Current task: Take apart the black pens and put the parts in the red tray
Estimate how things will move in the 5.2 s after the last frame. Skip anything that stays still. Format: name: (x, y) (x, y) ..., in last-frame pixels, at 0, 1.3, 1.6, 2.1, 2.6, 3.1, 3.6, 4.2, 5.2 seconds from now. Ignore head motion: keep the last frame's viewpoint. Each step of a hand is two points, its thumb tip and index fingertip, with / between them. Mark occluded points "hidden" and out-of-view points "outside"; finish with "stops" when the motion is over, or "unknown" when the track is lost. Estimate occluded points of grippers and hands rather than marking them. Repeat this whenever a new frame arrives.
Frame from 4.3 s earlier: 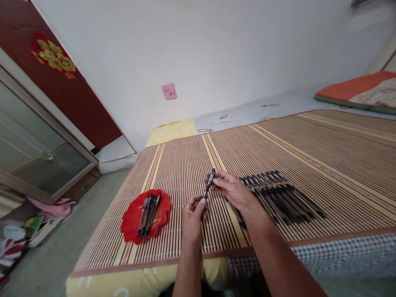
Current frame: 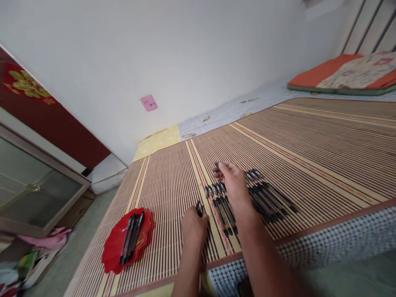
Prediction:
black pen barrel: (199, 214) (168, 225) (172, 223) (173, 223) (171, 222) (167, 220) (177, 219) (183, 219) (181, 220)
thin black ink refill: (202, 213) (176, 221) (181, 218) (180, 217) (180, 217) (175, 212) (185, 201) (190, 186) hidden
small silver pen tip: hidden (192, 196) (185, 193) (181, 195) (180, 198) hidden hidden hidden (186, 189)
left hand: (202, 213)/(201, 214) (178, 210)/(178, 208) (182, 211)/(183, 209) (182, 209)/(183, 208) (180, 210)/(181, 207) (179, 209)/(173, 211) (179, 205)/(185, 206) (188, 211)/(192, 213) (184, 207)/(189, 207)
right hand: (219, 162)/(217, 165) (194, 200)/(189, 199) (184, 193)/(185, 192) (181, 195)/(182, 192) (179, 199)/(180, 197) (178, 202)/(181, 201) (184, 189)/(189, 188) (193, 175)/(198, 175) (184, 189)/(188, 190)

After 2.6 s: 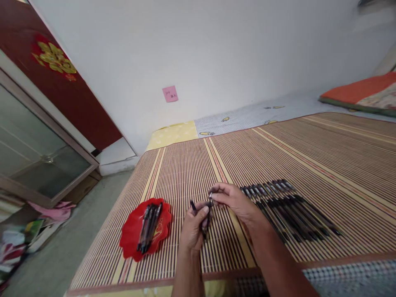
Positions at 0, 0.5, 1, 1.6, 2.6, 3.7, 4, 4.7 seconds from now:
black pen barrel: (197, 218) (195, 216) (203, 216) (208, 217) (212, 218) (216, 213) stops
thin black ink refill: (209, 214) (204, 209) (215, 199) (224, 184) hidden hidden hidden hidden
small silver pen tip: (211, 195) hidden hidden hidden (219, 187) (218, 191) stops
left hand: (209, 208)/(207, 204) (210, 206)/(200, 206) (207, 202)/(210, 204) (214, 210)/(218, 212) (215, 205)/(217, 206) (219, 206)/(218, 205) stops
right hand: (211, 196)/(210, 194) (209, 199)/(210, 198) (216, 187)/(218, 186) (231, 173)/(232, 174) (218, 186)/(219, 188) (217, 186)/(217, 189) (220, 185)/(214, 185) (219, 189)/(214, 187)

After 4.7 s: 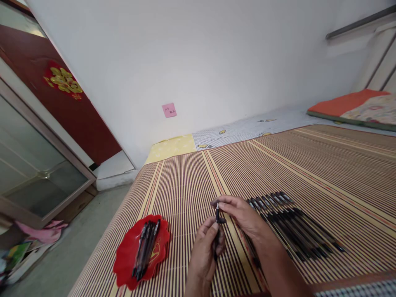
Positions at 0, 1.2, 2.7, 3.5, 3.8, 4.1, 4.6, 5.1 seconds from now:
black pen barrel: (217, 233) (220, 235) (200, 228) (205, 229) (211, 230) (215, 230) (214, 229) (210, 230)
clear pen cap with black clip: hidden hidden (214, 205) (209, 213) (221, 199) (218, 197) (215, 207) (209, 212)
small silver pen tip: (218, 205) (220, 207) (195, 206) (199, 205) (212, 206) (216, 208) hidden hidden
left hand: (218, 223)/(217, 221) (221, 222)/(223, 223) (203, 218)/(201, 217) (210, 219)/(212, 219) (210, 216)/(221, 222) (215, 218)/(225, 224) (219, 222)/(218, 220) (214, 222)/(209, 213)
right hand: (217, 204)/(213, 203) (217, 207)/(217, 208) (212, 211)/(207, 204) (209, 210)/(207, 204) (220, 195)/(221, 193) (218, 194)/(219, 191) (213, 204)/(213, 201) (209, 207)/(209, 206)

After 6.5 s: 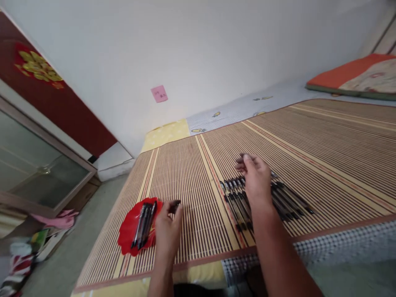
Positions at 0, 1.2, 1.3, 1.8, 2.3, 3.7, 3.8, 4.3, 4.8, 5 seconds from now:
black pen barrel: (233, 216) (225, 208) (222, 206) (203, 215) (197, 212) (204, 206) stops
thin black ink refill: hidden hidden hidden (204, 211) (197, 211) (219, 174) (221, 172) (221, 173) (222, 173) (217, 180)
left hand: (181, 205)/(179, 203) (226, 206)/(216, 191) (223, 208)/(214, 191) (203, 208)/(196, 204) (195, 212)/(193, 213) (204, 202)/(209, 203) (205, 202)/(209, 203) (206, 202)/(210, 203) stops
right hand: (244, 154)/(242, 158) (264, 151)/(261, 154) (265, 152)/(261, 154) (258, 153)/(256, 155) (248, 156)/(246, 157) (225, 162)/(225, 163) (229, 159)/(230, 159) (230, 158)/(230, 160) (230, 159)/(229, 159) (225, 163)/(222, 162)

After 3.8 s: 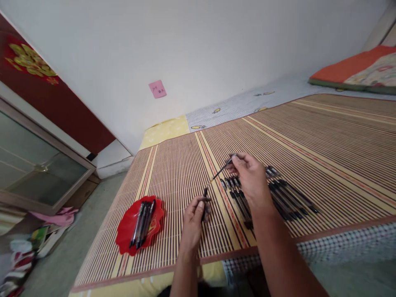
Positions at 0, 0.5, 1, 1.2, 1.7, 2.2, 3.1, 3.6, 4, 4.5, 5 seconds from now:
black pen barrel: (204, 205) (206, 206) (206, 205) (207, 205) (208, 208) (199, 210) outside outside outside outside outside
thin black ink refill: (222, 170) (222, 170) (223, 171) (218, 178) (210, 187) hidden hidden hidden hidden hidden hidden
small silver pen tip: hidden hidden hidden hidden hidden (219, 175) hidden hidden hidden hidden (230, 295)
left hand: (204, 201)/(209, 201) (206, 201)/(210, 201) (207, 203)/(209, 202) (208, 202)/(210, 201) (209, 203)/(211, 201) (199, 209)/(197, 204) outside outside outside outside outside
right hand: (231, 156)/(231, 157) (231, 156)/(231, 157) (231, 156)/(230, 156) (226, 160)/(223, 159) (225, 160)/(219, 163) (217, 173)/(215, 175) unknown

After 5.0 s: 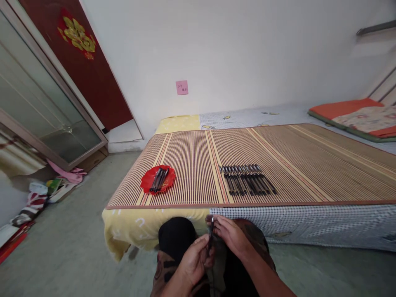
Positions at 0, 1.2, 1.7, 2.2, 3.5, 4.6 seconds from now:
black pen barrel: (210, 240) (206, 205) stops
small silver pen tip: (212, 219) (208, 192) stops
left hand: (210, 235)/(210, 241) (205, 207)/(206, 209) stops
right hand: (218, 218)/(212, 216) (209, 192)/(204, 191) stops

